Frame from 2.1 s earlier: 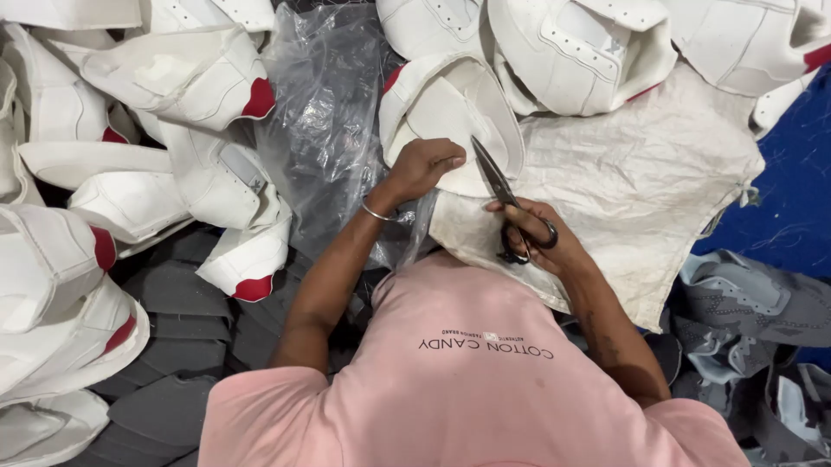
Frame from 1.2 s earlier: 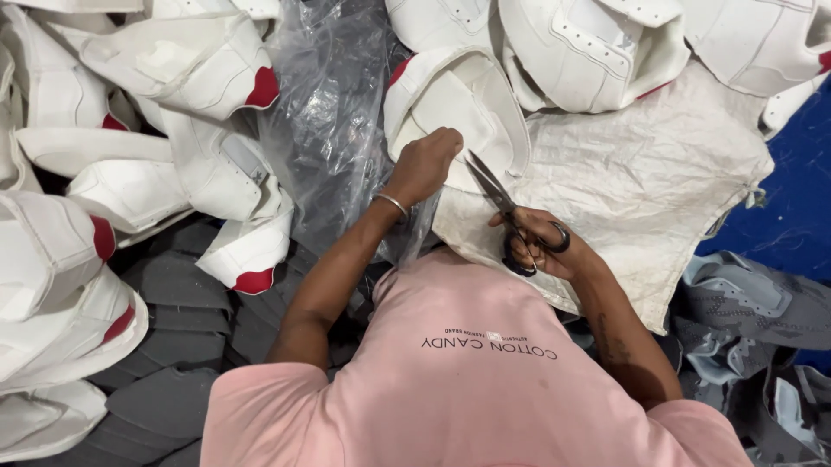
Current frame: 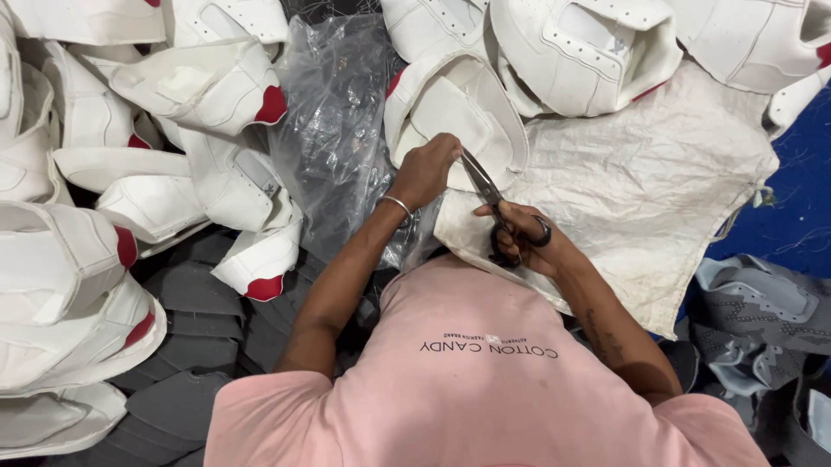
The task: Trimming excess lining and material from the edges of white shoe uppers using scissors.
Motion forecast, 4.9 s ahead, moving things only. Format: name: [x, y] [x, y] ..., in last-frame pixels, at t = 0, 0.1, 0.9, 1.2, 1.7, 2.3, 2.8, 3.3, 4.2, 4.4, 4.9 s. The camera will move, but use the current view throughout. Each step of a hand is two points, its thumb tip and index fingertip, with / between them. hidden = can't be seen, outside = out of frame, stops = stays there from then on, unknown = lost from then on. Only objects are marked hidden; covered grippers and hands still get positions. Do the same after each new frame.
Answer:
black-handled metal scissors: [497, 205] [496, 206] [589, 160] [587, 134] [614, 131] [571, 163] [552, 169] [592, 159] [580, 177] [563, 153] [533, 166]
white shoe upper with red heel patch: [457, 114] [456, 113] [431, 103] [491, 113] [497, 118] [467, 134] [485, 149] [478, 135] [445, 89] [472, 92] [461, 86]
left hand: [457, 152]/[453, 148] [455, 150]/[454, 146] [374, 135]/[374, 131] [388, 106]/[404, 115] [343, 116]/[354, 101] [395, 124]/[404, 123] [412, 129]/[422, 131] [391, 121]/[404, 113] [395, 114]/[410, 108] [448, 143]/[401, 85] [448, 139]/[444, 139]
right hand: [502, 203]/[479, 214] [498, 213]/[480, 219] [563, 183]/[562, 159] [552, 176]/[555, 131] [569, 173]/[582, 128] [560, 177]/[590, 154] [562, 186]/[570, 162] [573, 174]/[591, 161] [543, 196]/[564, 186] [508, 183]/[531, 167] [502, 205]/[512, 188]

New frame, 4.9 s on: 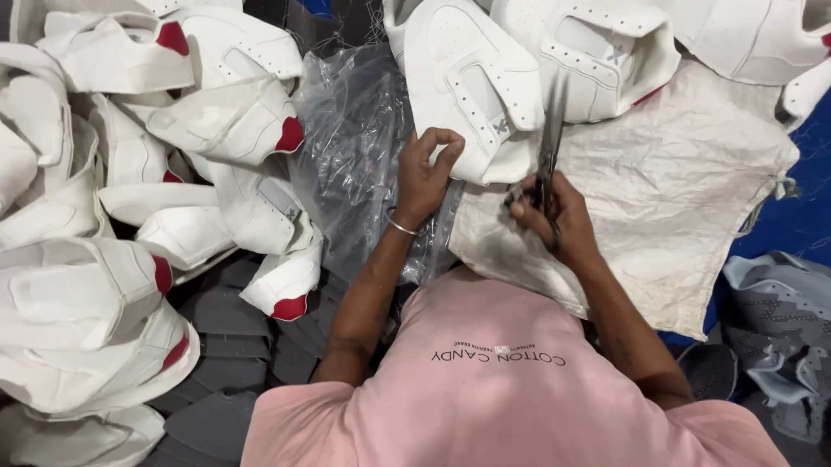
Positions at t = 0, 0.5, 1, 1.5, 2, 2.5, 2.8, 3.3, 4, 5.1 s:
black-handled metal scissors: [547, 166] [523, 198] [602, 143] [601, 134] [598, 140] [580, 144] [609, 139] [616, 117] [500, 164] [505, 148]
white shoe upper with red heel patch: [473, 91] [478, 91] [502, 151] [504, 169] [503, 173] [492, 191] [513, 163] [427, 134] [444, 199] [448, 174]
left hand: [461, 143]/[457, 143] [460, 136]/[462, 139] [421, 132]/[431, 135] [352, 139]/[324, 119] [376, 154]/[378, 129] [316, 154]/[338, 162] [352, 160]/[356, 152] [384, 144]/[415, 138] [428, 146]/[443, 164] [476, 179]/[472, 134]
right hand: [517, 205]/[527, 189] [539, 232]/[518, 232] [608, 159]/[571, 143] [585, 142]/[578, 148] [589, 148]/[578, 145] [575, 184]/[546, 157] [609, 169]/[582, 145] [552, 151]/[562, 131] [476, 195]/[482, 179] [487, 183]/[499, 171]

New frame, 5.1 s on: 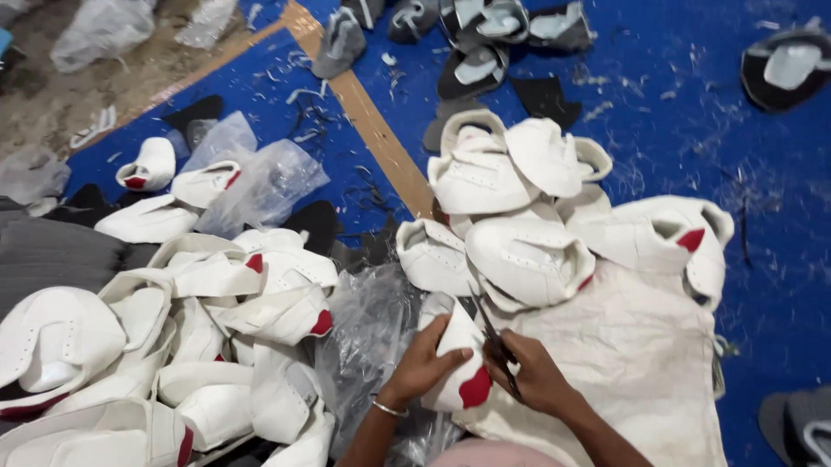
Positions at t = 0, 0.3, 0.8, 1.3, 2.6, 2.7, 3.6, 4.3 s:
black-handled metal scissors: [493, 337] [547, 336] [522, 378] [522, 373] [510, 383] stops
white shoe upper with red heel patch: [453, 353] [435, 327] [446, 323] [446, 325] [423, 315] [419, 309] [418, 312] [416, 317]
left hand: [473, 354]/[468, 326] [441, 321]/[429, 298] [442, 315]/[435, 289] [444, 320]/[440, 298] [428, 334]/[427, 318] [425, 340]/[426, 322] [438, 343]/[433, 316] [428, 347]/[432, 326]
right hand: [484, 364]/[492, 354] [517, 364]/[525, 350] [516, 402]/[529, 371] [535, 383]/[533, 361] [525, 407]/[536, 399] stops

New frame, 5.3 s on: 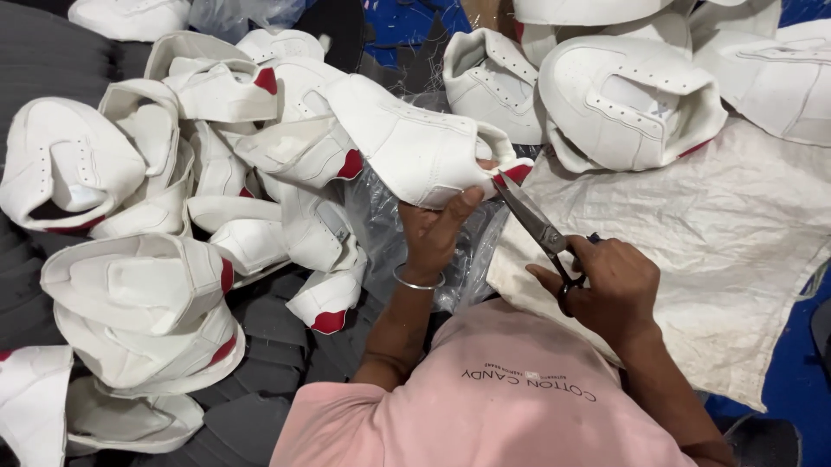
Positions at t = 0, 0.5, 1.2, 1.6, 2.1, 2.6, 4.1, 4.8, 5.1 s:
black-handled metal scissors: [548, 239] [543, 239] [552, 240] [549, 239] [546, 241] [543, 241] [539, 242] [573, 230] [586, 221]
white shoe upper with red heel patch: [422, 147] [421, 146] [445, 158] [441, 158] [443, 157] [446, 153] [447, 152] [452, 156] [464, 160]
right hand: [531, 264]/[569, 246] [524, 265]/[559, 244] [537, 262]/[571, 249] [542, 256]/[568, 238] [538, 260]/[561, 235] [533, 266]/[557, 235] [523, 267]/[546, 234] [542, 259]/[564, 233] [556, 247]/[584, 225]

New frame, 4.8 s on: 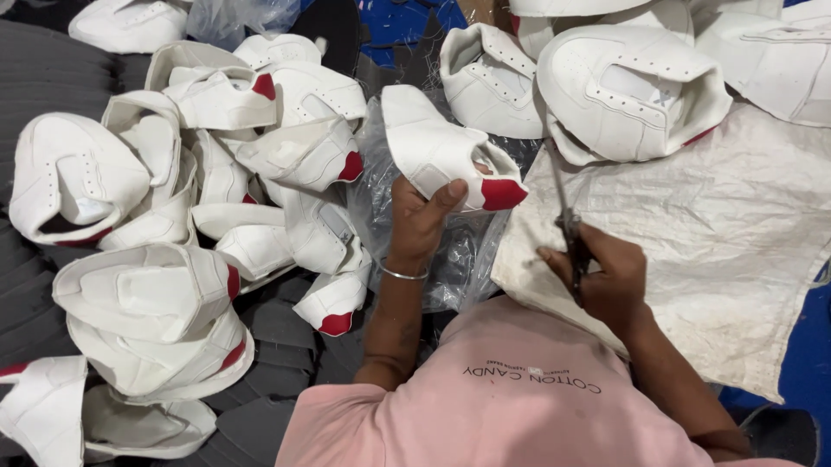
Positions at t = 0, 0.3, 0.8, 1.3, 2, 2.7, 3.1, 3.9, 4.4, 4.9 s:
black-handled metal scissors: [569, 223] [581, 214] [555, 202] [540, 211] [537, 200] [535, 202] [535, 201] [544, 78] [537, 67] [541, 74]
white shoe upper with red heel patch: [444, 153] [456, 156] [438, 155] [415, 107] [416, 98] [421, 103] [423, 106] [415, 100] [415, 92] [512, 60]
left hand: [462, 184]/[468, 167] [458, 184]/[469, 161] [443, 175]/[440, 145] [479, 127]/[474, 106] [458, 107]/[461, 94] [454, 109]/[455, 94] [460, 108]/[463, 99] [460, 101]/[460, 90] [465, 99]/[463, 94] unknown
right hand: [539, 253]/[560, 226] [553, 240]/[579, 218] [544, 224]/[561, 208] [540, 235]/[558, 225] [541, 233]/[560, 223] [547, 231]/[561, 223] [547, 231]/[560, 223] [513, 117]/[514, 91] [515, 101]/[518, 84] [520, 93]/[522, 85]

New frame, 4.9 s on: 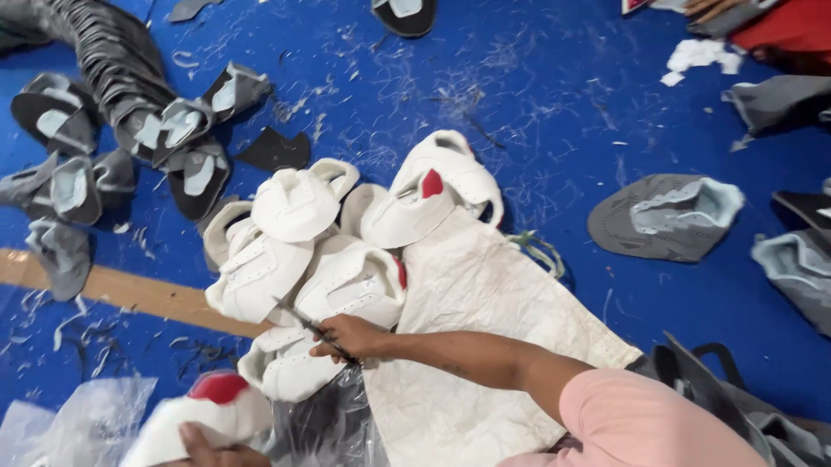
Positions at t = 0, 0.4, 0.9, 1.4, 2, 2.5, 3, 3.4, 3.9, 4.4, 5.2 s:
black-handled metal scissors: [319, 333] hidden hidden hidden hidden hidden [316, 361] [314, 354] [320, 376] stops
white shoe upper with red heel patch: [274, 349] [285, 261] [331, 266] [357, 284] [358, 286] [361, 302] [366, 294] [379, 290] [370, 289] [375, 283] [368, 289]
right hand: [311, 353]/[319, 346] [314, 356]/[309, 352] [301, 368]/[289, 335] [335, 365]/[343, 331] [348, 433]/[353, 427] [396, 343]/[386, 358] [320, 389]/[331, 365] [320, 391]/[326, 365] [339, 391]/[345, 371] [342, 388]/[349, 370] [354, 382]/[352, 374]

